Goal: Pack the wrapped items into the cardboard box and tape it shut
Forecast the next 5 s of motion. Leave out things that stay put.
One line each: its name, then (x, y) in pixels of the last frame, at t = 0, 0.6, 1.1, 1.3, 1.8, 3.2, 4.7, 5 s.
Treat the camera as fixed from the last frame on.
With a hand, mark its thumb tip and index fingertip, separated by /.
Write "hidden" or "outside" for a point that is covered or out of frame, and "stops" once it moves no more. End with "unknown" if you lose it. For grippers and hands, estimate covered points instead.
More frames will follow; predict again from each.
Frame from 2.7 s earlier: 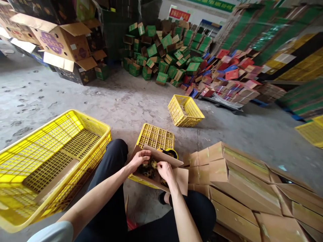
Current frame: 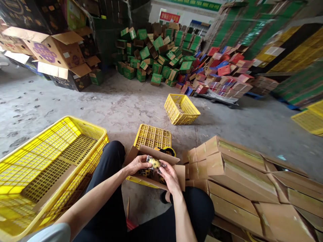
left hand: (152, 165)/(153, 159) (152, 169)/(154, 158) (153, 167)/(154, 160) (152, 166)/(154, 160) (153, 172)/(153, 162) (153, 167)/(154, 160) stops

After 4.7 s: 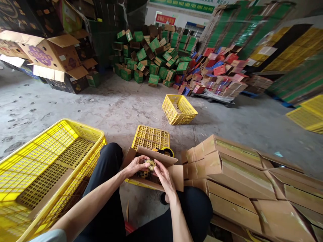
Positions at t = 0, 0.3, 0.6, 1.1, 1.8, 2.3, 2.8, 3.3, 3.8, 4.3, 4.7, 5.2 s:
left hand: (150, 164)/(150, 161) (150, 167)/(152, 158) (150, 165)/(151, 155) (150, 170)/(151, 156) (151, 169)/(152, 161) (150, 166)/(152, 156) (150, 169)/(152, 157) (151, 169)/(152, 161) (151, 170)/(153, 163) (150, 166)/(153, 164) (149, 162)/(147, 162) (148, 159)/(148, 154)
right hand: (155, 166)/(154, 160) (156, 167)/(157, 160) (154, 169)/(156, 162) (156, 167)/(156, 161) (154, 168)/(155, 159) (155, 168)/(157, 159) (155, 167)/(157, 159) (154, 170)/(155, 162) (156, 168)/(155, 168) (165, 168)/(166, 169) (167, 163)/(163, 159) (158, 167)/(160, 158)

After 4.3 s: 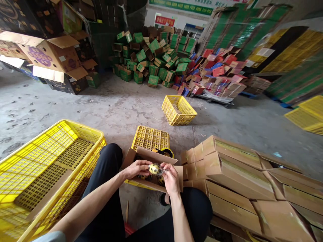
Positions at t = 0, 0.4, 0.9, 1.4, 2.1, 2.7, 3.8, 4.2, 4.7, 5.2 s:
left hand: (150, 167)/(152, 164) (149, 163)/(147, 162) (147, 160)/(148, 155) (148, 163)/(145, 162) (147, 157)/(148, 160) (151, 169)/(151, 165) (151, 169)/(151, 162) (148, 162)/(148, 155) (147, 159)/(147, 155) (149, 166)/(150, 163)
right hand: (164, 169)/(165, 170) (166, 164)/(163, 159) (158, 167)/(160, 158) (156, 168)/(156, 161) (159, 167)/(157, 164) (156, 167)/(157, 159) (157, 168)/(155, 162) (161, 169)/(159, 165) (152, 168)/(148, 164) (142, 164)/(144, 160)

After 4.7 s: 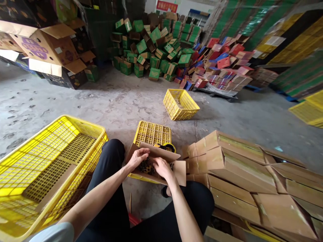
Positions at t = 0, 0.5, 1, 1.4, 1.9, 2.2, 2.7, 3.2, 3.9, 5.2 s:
plastic-wrapped green fruit: hidden hidden (155, 169) (157, 166) (158, 162) (158, 162) (157, 163) (155, 161) (156, 160) (157, 162)
left hand: (150, 154)/(150, 150) (153, 162)/(153, 158) (152, 165)/(152, 157) (153, 164)/(155, 157) (154, 161)/(154, 159) (154, 161)/(153, 159) (154, 160)/(155, 156) (150, 152)/(151, 157) (153, 158)/(152, 158) (154, 162)/(154, 154)
right hand: (155, 163)/(151, 159) (145, 159)/(147, 155) (157, 163)/(158, 164) (163, 163)/(165, 164) (165, 159)/(163, 157) (162, 161)/(162, 158) (162, 161)/(160, 158) (157, 164)/(158, 155) (163, 158)/(158, 159) (162, 161)/(158, 158)

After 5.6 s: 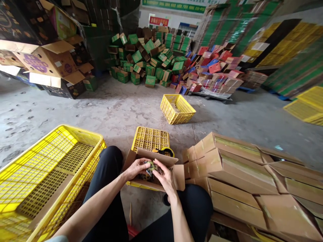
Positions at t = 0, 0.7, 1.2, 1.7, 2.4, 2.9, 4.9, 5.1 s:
left hand: (150, 164)/(152, 162) (151, 170)/(152, 161) (151, 170)/(152, 161) (151, 172)/(152, 162) (149, 166)/(150, 159) (150, 166)/(150, 159) (148, 161)/(147, 157) (147, 160)/(147, 156)
right hand: (153, 169)/(155, 159) (157, 167)/(157, 163) (157, 167)/(157, 163) (157, 168)/(156, 162) (163, 165)/(163, 156) (160, 165)/(159, 160) (144, 173)/(143, 167) (140, 161)/(140, 158)

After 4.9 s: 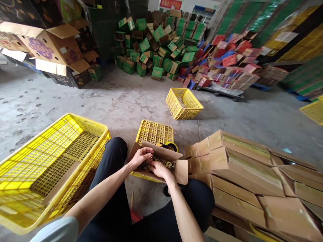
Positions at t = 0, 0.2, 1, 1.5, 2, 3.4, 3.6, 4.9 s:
left hand: (153, 155)/(152, 151) (152, 154)/(152, 150) (155, 159)/(157, 158) (154, 159)/(155, 153) (153, 155)/(154, 154) (152, 152)/(152, 155) (152, 152)/(151, 155) (154, 158)/(156, 156)
right hand: (148, 166)/(147, 160) (144, 154)/(145, 151) (165, 160)/(163, 157) (166, 159)/(164, 158) (164, 160)/(166, 151) (167, 157)/(165, 159) (164, 159)/(163, 155) (165, 158)/(162, 158)

